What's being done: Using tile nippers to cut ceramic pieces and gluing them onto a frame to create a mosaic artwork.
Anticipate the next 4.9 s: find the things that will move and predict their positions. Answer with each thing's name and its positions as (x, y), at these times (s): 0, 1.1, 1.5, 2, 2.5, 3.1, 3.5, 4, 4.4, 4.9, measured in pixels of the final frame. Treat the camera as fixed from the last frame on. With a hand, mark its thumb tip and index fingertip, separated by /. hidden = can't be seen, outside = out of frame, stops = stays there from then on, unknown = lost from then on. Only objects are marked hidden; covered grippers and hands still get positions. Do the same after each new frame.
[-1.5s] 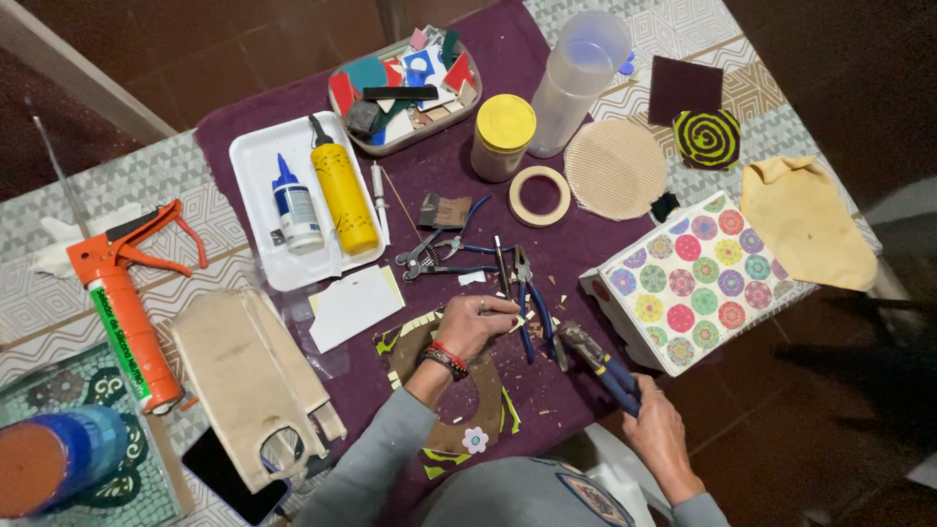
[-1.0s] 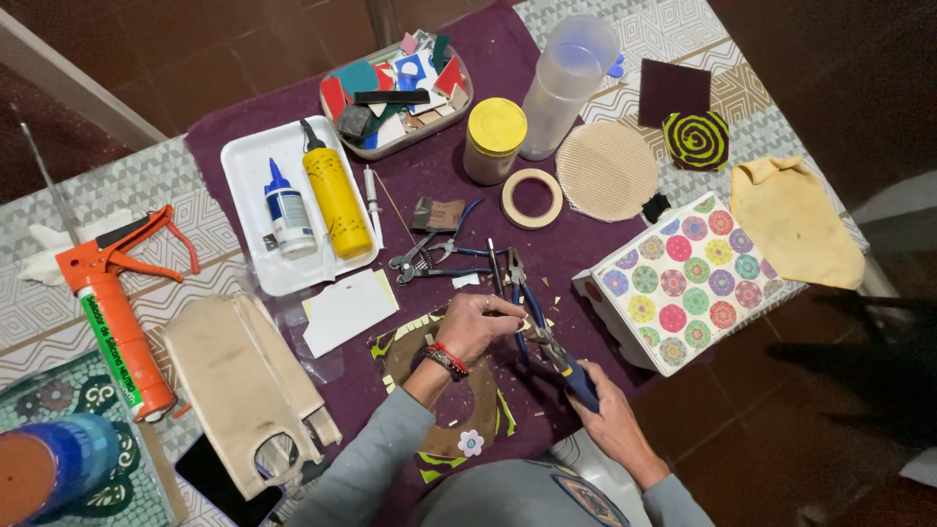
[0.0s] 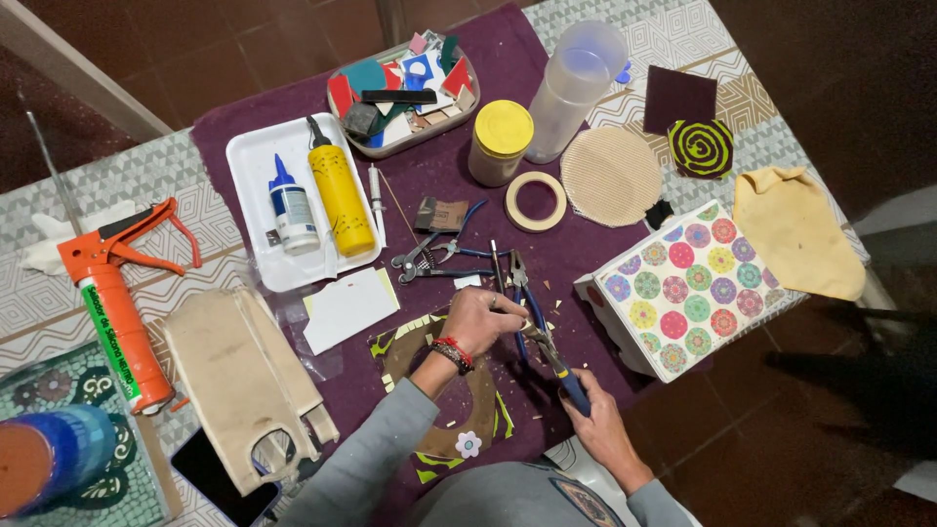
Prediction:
tile nippers with blue and yellow handles: (558, 367) (572, 365) (568, 365) (569, 360) (560, 358) (560, 359) (560, 359) (562, 360) (575, 354) (580, 346)
right hand: (565, 400)/(561, 381) (581, 402)/(582, 368) (578, 401)/(577, 363) (576, 399)/(578, 363) (563, 397)/(569, 359) (568, 398)/(564, 368) (568, 400)/(563, 373) (566, 397)/(562, 382) (572, 401)/(566, 389) (570, 382)/(611, 365)

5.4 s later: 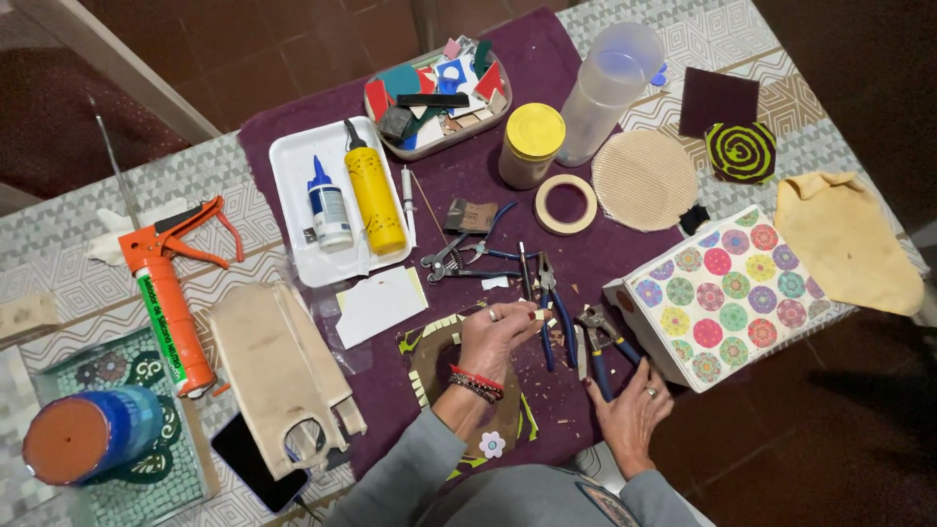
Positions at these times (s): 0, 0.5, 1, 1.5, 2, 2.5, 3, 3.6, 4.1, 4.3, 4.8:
small cream tile piece: (540, 313) (468, 347) (492, 357) (491, 355) (488, 348) hidden hidden (487, 355) stops
left hand: (529, 317)/(528, 314) (464, 354)/(455, 335) (484, 363)/(480, 350) (480, 374)/(477, 357) (472, 353)/(475, 342) (475, 371)/(478, 355) (468, 365)/(470, 340) (472, 373)/(473, 342) (472, 386)/(473, 355) (477, 393)/(477, 363) (472, 394)/(472, 357)
right hand: (588, 385)/(643, 362) (582, 396)/(630, 367) (502, 366)/(495, 348) (502, 356)/(501, 343) (496, 350)/(494, 343) (492, 356)/(488, 347) (488, 351)/(494, 350) (490, 343)/(491, 340) (508, 357)/(505, 348) (504, 369)/(494, 354) (496, 368)/(493, 362)

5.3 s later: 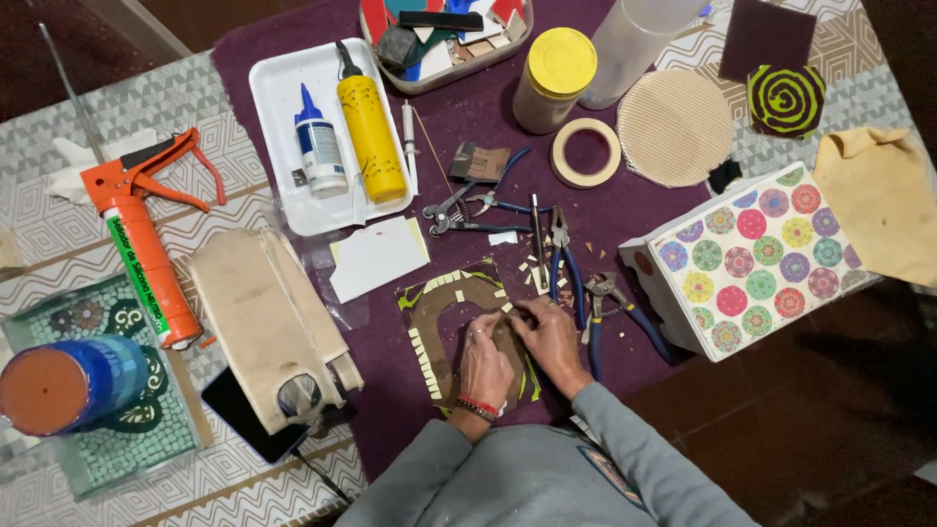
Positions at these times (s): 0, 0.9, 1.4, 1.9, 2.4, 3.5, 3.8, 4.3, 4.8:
left hand: (489, 355)/(492, 320) (488, 353)/(490, 318) (492, 356)/(494, 322) (492, 361)/(495, 326) (488, 360)/(492, 327) (492, 358)/(497, 323) (486, 352)/(490, 318) (484, 302)/(485, 272) (480, 230)/(490, 214)
right hand: (517, 321)/(516, 307) (513, 317)/(517, 310) (516, 313)/(517, 308) (514, 313)/(513, 310) (510, 318)/(512, 311) (513, 321)/(511, 312) (543, 303)/(541, 298) (558, 290)/(554, 285) (529, 236)/(521, 229)

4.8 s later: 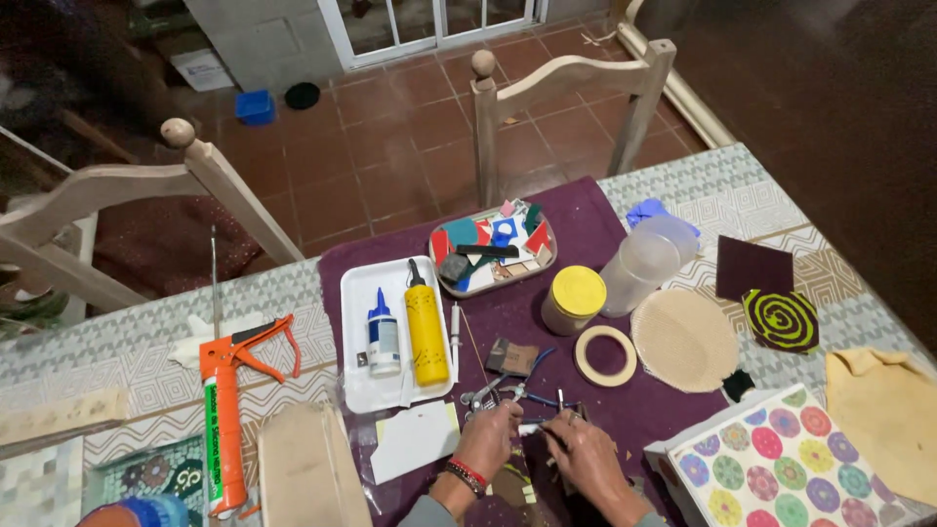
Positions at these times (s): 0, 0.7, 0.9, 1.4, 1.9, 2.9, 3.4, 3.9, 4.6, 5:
dark grey block: (455, 268) (447, 276) (448, 276) (452, 277) (434, 265) (425, 262) hidden hidden hidden hidden
long black tile strip: (488, 250) (500, 260) (504, 262) hidden hidden hidden hidden (514, 259) stops
teal tile piece: (461, 233) (461, 233) (440, 234) (464, 222) (470, 223) (473, 224) (460, 226) hidden hidden hidden
left hand: (507, 427)/(517, 412) (456, 295)/(452, 280) (458, 305)/(460, 292) (457, 300)/(459, 293) (427, 280)/(426, 271) (416, 277)/(418, 262) (445, 272)/(441, 246) (454, 269)/(449, 260) (457, 276)/(455, 270) (437, 255)/(437, 243)
right hand: (554, 438)/(546, 430) (468, 279)/(447, 253) (439, 258)/(431, 245) (446, 253)/(439, 254) (467, 263)/(457, 255) (474, 284)/(466, 277) (456, 265)/(454, 232) (439, 235)/(445, 232) (445, 234)/(450, 230) (454, 240)/(455, 239)

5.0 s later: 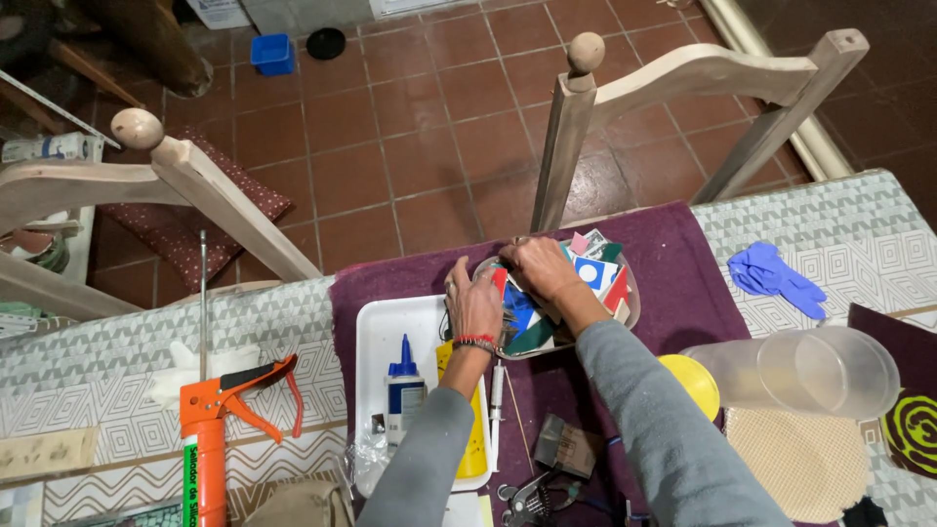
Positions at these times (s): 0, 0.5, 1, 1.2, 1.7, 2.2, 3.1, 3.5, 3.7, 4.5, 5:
larger cream tile piece: hidden hidden (506, 254) (526, 290) outside outside stops
left hand: (492, 286)/(493, 269) (502, 267)/(500, 267) (506, 262)/(501, 256) (516, 303)/(511, 272) outside outside outside outside outside outside outside
right hand: (514, 268)/(515, 265) (508, 269)/(513, 269) (516, 254)/(511, 252) (530, 283)/(526, 280) outside outside outside outside outside outside outside

